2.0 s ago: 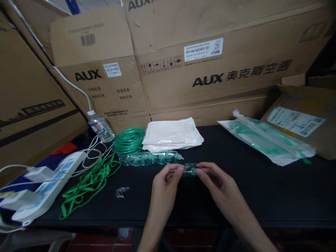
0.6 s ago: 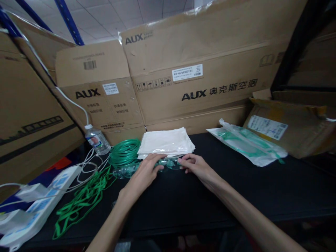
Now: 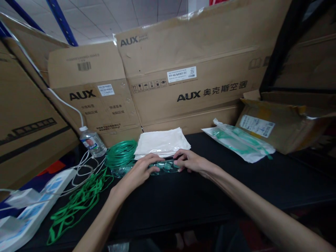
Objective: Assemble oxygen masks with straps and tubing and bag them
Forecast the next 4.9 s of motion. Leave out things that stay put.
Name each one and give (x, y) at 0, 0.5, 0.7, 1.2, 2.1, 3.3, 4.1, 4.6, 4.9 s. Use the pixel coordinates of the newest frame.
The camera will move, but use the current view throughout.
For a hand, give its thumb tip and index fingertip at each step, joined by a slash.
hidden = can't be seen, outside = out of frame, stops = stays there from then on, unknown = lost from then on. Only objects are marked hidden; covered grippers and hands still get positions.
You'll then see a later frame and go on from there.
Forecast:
white and clear plastic pouch: (232, 143) (232, 143) (232, 143) (232, 143) (218, 143) (203, 125) (178, 107) (159, 139) (163, 143)
coil of green tubing: hidden hidden hidden hidden (219, 143) (208, 132) (257, 177) (255, 179) (256, 180)
clear green oxygen mask: hidden hidden hidden hidden (206, 127) (192, 104) (218, 166) (215, 162) (215, 162)
green elastic strap: hidden hidden hidden hidden hidden (194, 101) (213, 183) (205, 171) (205, 170)
pouch containing mask and tubing: (243, 140) (243, 140) (243, 140) (232, 135) (239, 136) (240, 142) stops
left hand: (160, 168)/(167, 162) (161, 169)/(166, 162) (161, 168)/(166, 162) (184, 168)/(186, 167) (212, 141)/(212, 144) (186, 132)/(191, 132) (158, 112)/(161, 116) (159, 122)/(158, 121) (172, 135)/(166, 128)
right hand: (171, 161)/(172, 160) (172, 168)/(165, 163) (172, 167)/(164, 160) (230, 143)/(226, 136) (253, 144)/(248, 140) (225, 140)/(216, 141) (277, 170)/(272, 174) (268, 170)/(266, 175) unknown

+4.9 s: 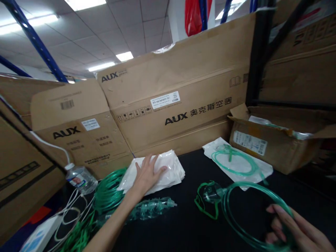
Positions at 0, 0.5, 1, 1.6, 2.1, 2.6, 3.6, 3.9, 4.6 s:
coil of green tubing: (261, 220) (263, 225) (259, 222) (241, 216) (227, 202) (215, 190) (210, 206) (214, 216) (215, 213)
clear green oxygen mask: (213, 195) (213, 195) (216, 193) (216, 214) (201, 228) (215, 229) outside outside outside
green elastic strap: (203, 206) (204, 205) (213, 215) (229, 251) (208, 241) outside outside outside outside
left hand: (164, 164)/(158, 154) (175, 162)/(167, 149) (228, 209)/(220, 186) (234, 225)/(221, 201) (216, 196)/(203, 177) (202, 175)/(206, 185) (205, 211)/(208, 218) outside/(219, 249) outside

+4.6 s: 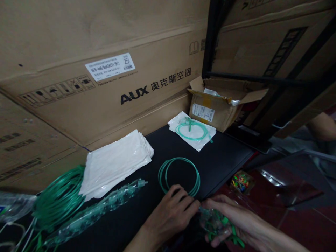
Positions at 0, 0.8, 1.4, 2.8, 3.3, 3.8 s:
coil of green tubing: (179, 178) (179, 178) (179, 178) (183, 159) outside (48, 198)
clear green oxygen mask: (213, 220) (210, 212) (214, 217) hidden hidden (187, 203)
green elastic strap: (223, 228) (217, 232) (223, 239) hidden hidden (196, 222)
left hand: (197, 208)/(198, 205) (190, 200)/(195, 200) (193, 204)/(200, 202) (184, 172)/(182, 173) outside/(15, 176) (55, 204)/(56, 191)
right hand: (200, 199)/(204, 205) (196, 205)/(196, 212) (200, 207)/(200, 213) unknown

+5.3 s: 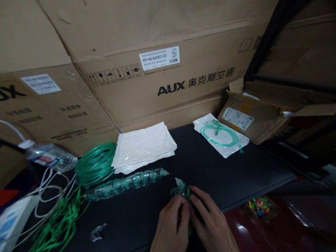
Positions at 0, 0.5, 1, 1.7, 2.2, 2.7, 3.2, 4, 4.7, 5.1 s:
clear green oxygen mask: (182, 191) (182, 193) (182, 197) (196, 195) (195, 200) (199, 203) (193, 203) (192, 206) hidden hidden
green elastic strap: (188, 198) (189, 206) (189, 219) (186, 218) (183, 219) (183, 212) (181, 216) (181, 217) outside (60, 219)
left hand: (186, 203)/(191, 214) (188, 212)/(190, 230) (188, 207)/(192, 219) (190, 207)/(187, 225) (187, 202)/(188, 218) (187, 212)/(191, 226) (186, 226)/(191, 241) (183, 224)/(189, 233) (4, 246)/outside (78, 213)/(71, 208)
right hand: (194, 207)/(186, 196) (195, 204)/(186, 200) (194, 212)/(185, 205) (202, 198)/(203, 198) (192, 207)/(194, 195) (191, 208)/(196, 193) (184, 208)/(194, 193) (184, 213)/(194, 194) unknown

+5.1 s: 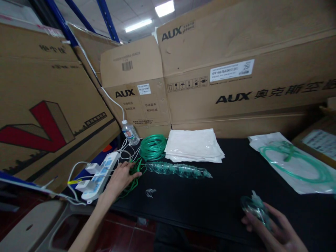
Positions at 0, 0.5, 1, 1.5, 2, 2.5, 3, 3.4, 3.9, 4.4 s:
clear green oxygen mask: hidden (239, 201) (225, 200) (228, 203) (228, 203) (229, 204) (229, 208) (227, 208) (227, 204) (227, 203)
small metal nose clip: hidden hidden hidden (225, 205) (221, 201) (223, 203) (223, 205) (221, 203) (221, 198) (220, 196)
left hand: (142, 171)/(138, 167) (180, 188)/(180, 187) (220, 192)/(227, 199) (221, 198)/(226, 200) (221, 201)/(225, 195) (223, 207)/(228, 201) (223, 208)/(223, 201) (219, 204)/(221, 200) (220, 202)/(220, 202) (221, 203)/(221, 203)

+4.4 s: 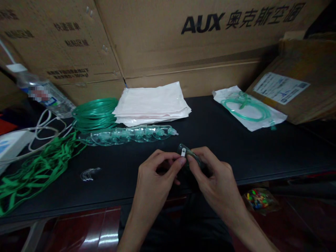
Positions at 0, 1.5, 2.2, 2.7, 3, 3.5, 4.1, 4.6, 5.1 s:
clear green oxygen mask: (191, 157) (186, 159) (189, 154) (187, 161) (187, 160) (195, 164) (199, 163) (201, 167) (201, 151)
small metal nose clip: (183, 152) (181, 151) (180, 151) (173, 149) (175, 149) (180, 155) (186, 163) (187, 168) (141, 174)
left hand: (184, 160)/(184, 160) (183, 155)/(183, 158) (184, 156)/(183, 161) (175, 149)/(177, 155) (177, 150)/(178, 156) (186, 157)/(181, 164) (185, 167)/(193, 155) (191, 175)/(196, 158) (149, 174)/(148, 167)
right hand: (188, 159)/(186, 161) (186, 155)/(177, 149) (186, 154)/(178, 142) (181, 169)/(175, 142) (185, 168)/(179, 149) (190, 167)/(189, 171) (190, 168)/(189, 170) (194, 173)/(193, 175) (195, 154)/(188, 148)

